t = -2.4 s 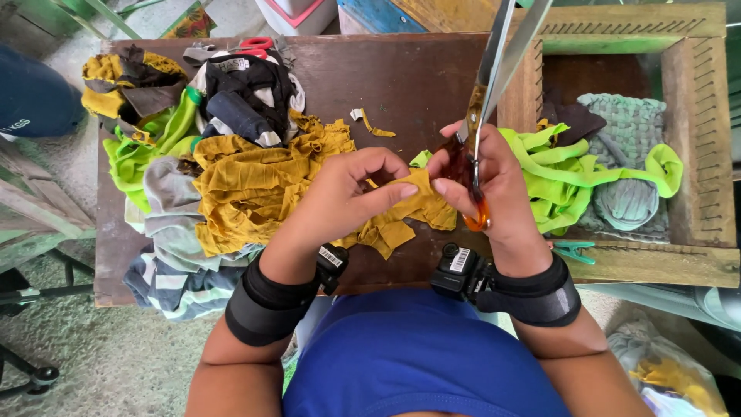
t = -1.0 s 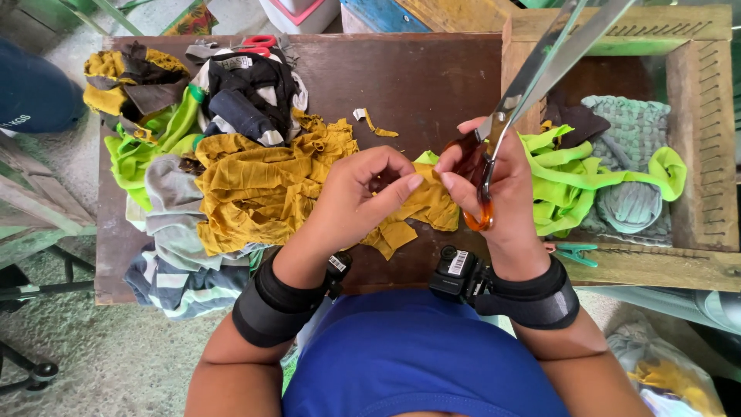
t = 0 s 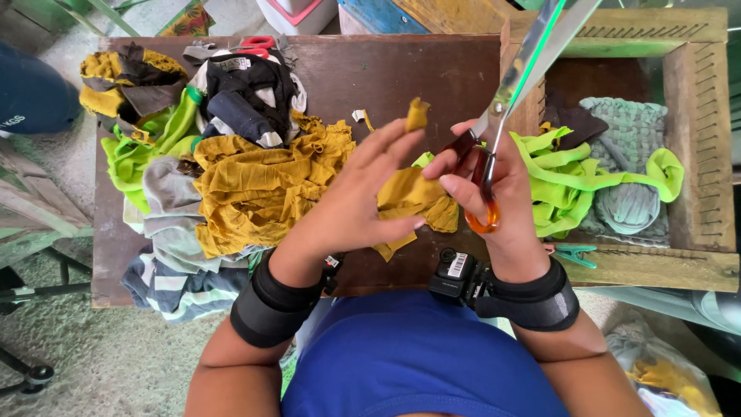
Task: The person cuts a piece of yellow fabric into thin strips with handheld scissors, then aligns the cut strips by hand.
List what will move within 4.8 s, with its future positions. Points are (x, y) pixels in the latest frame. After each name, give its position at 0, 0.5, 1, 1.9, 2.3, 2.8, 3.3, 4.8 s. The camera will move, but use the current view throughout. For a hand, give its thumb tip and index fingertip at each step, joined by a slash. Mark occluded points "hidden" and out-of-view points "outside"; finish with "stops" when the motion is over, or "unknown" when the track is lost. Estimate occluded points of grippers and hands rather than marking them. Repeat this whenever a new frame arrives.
large orange-handled scissors: (496, 118) (471, 133) (403, 177) (409, 176) (411, 174) (408, 175) (403, 178) (406, 173)
yellow fabric strip: (408, 168) (382, 141) (330, 125) (347, 115) (344, 111) (342, 133) (344, 129) (363, 128)
left hand: (420, 217)/(419, 132) (373, 152)/(388, 118) (331, 131)/(325, 108) (359, 139)/(338, 94) (360, 137)/(301, 71) (345, 125)/(329, 100) (335, 120)/(323, 114) (358, 133)/(351, 132)
right hand: (445, 182)/(458, 129) (438, 190)/(457, 140) (407, 226)/(412, 179) (411, 226)/(419, 179) (413, 224)/(423, 180) (411, 226)/(421, 182) (408, 227)/(415, 182) (407, 229)/(416, 176)

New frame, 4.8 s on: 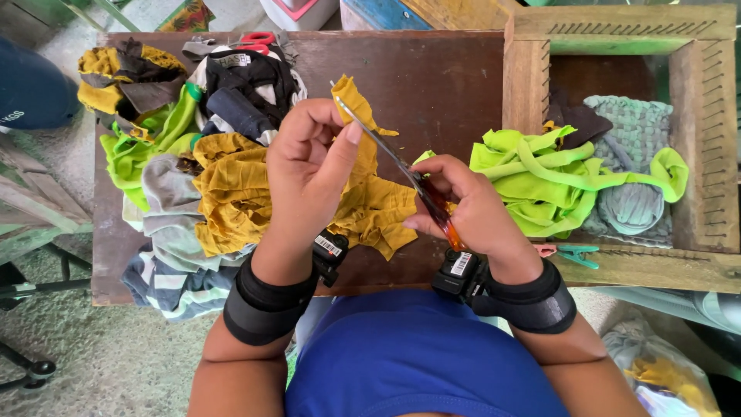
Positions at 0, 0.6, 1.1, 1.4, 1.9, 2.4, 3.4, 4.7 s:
large orange-handled scissors: (404, 170) (408, 176) (406, 172) (404, 171) (406, 174) (406, 173) (407, 182) (400, 154)
yellow fabric strip: (360, 125) (356, 118) (358, 121) (362, 123) (363, 126) (359, 125) (366, 137) (370, 139)
left hand: (355, 130)/(348, 129) (352, 126)/(345, 128) (352, 126)/(345, 121) (351, 129)/(347, 129) (354, 133)/(352, 132) (354, 133)/(350, 138) (361, 148)/(363, 124) (370, 142)/(378, 125)
right hand: (406, 227)/(414, 174) (410, 228)/(416, 180) (410, 226)/(419, 178) (408, 228)/(413, 179) (409, 228)/(416, 182) (409, 228)/(416, 180) (414, 252)/(406, 194) (404, 220)/(413, 176)

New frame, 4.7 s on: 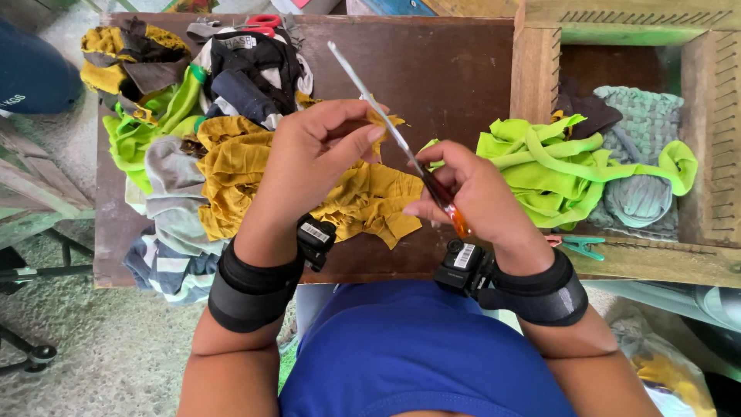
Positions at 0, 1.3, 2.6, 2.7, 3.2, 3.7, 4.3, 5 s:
large orange-handled scissors: (404, 146) (350, 101) stops
yellow fabric strip: (374, 130) (412, 138) (454, 146) (454, 144) (459, 134) (402, 153) (416, 124) (394, 126)
left hand: (374, 133)/(383, 115) (389, 147)/(384, 134) (308, 178)/(320, 183) (312, 185)/(321, 187) (271, 110)/(297, 93) (381, 118)/(413, 62) (396, 132)/(402, 126) (377, 138)/(384, 131)
right hand: (407, 214)/(417, 169) (407, 142)/(392, 126) (580, 70)/(561, 88) (585, 67)/(565, 85) (679, 44)/(631, 86) (419, 152)/(416, 146) (419, 131)/(411, 122) (406, 156)/(404, 100)

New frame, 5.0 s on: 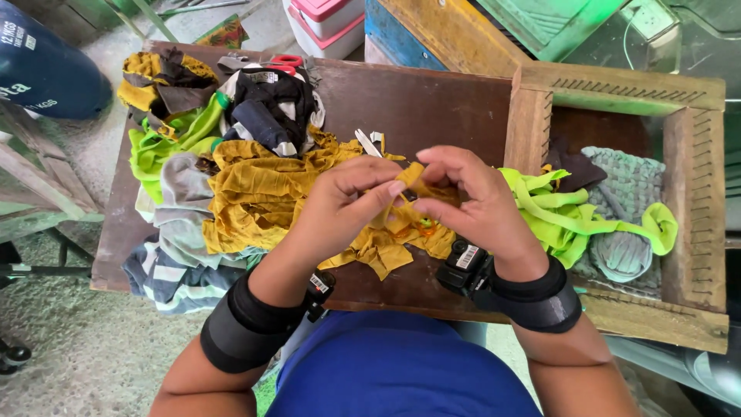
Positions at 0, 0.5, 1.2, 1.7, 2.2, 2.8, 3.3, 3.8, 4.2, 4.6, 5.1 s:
yellow fabric strip: (412, 178) (408, 172) (412, 183) (417, 196) (406, 194) (405, 173) (396, 177) (418, 178) (409, 176) (426, 181) (427, 179)
left hand: (395, 189)/(402, 182) (392, 184)/(396, 174) (404, 192)/(411, 175) (398, 204)/(402, 193) (395, 197)/(399, 189) (396, 172)/(387, 169) (389, 176)/(382, 166) (396, 213)/(413, 202) (408, 210)/(427, 196) (426, 192)/(434, 166) (414, 193)/(412, 179)
right hand: (420, 206)/(424, 157) (423, 181)/(421, 169) (423, 192)/(416, 189) (427, 183)/(434, 183) (419, 181)/(422, 173) (403, 185)/(414, 176) (403, 195)/(404, 185) (435, 186)/(422, 192) (417, 193)/(407, 178) (416, 199)/(426, 191) (422, 183)/(426, 187)

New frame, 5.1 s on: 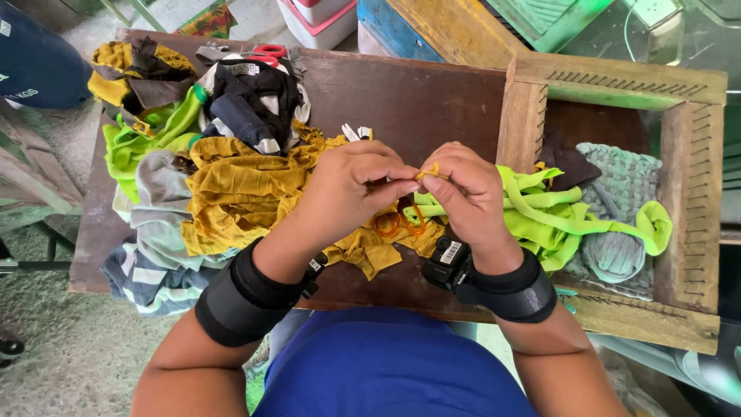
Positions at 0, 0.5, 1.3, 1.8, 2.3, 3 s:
yellow fabric strip: (426, 173) (420, 168) (426, 170) (426, 170) (426, 173) (424, 190)
left hand: (412, 187)/(411, 173) (410, 184)/(401, 179) (411, 176)/(411, 164) (415, 175)/(422, 155) (415, 173)/(417, 161) (395, 168)/(390, 161)
right hand: (420, 177)/(424, 181) (421, 171)/(432, 180) (422, 170)/(430, 165) (435, 175)/(429, 167) (429, 171)/(429, 178) (424, 194)/(435, 182)

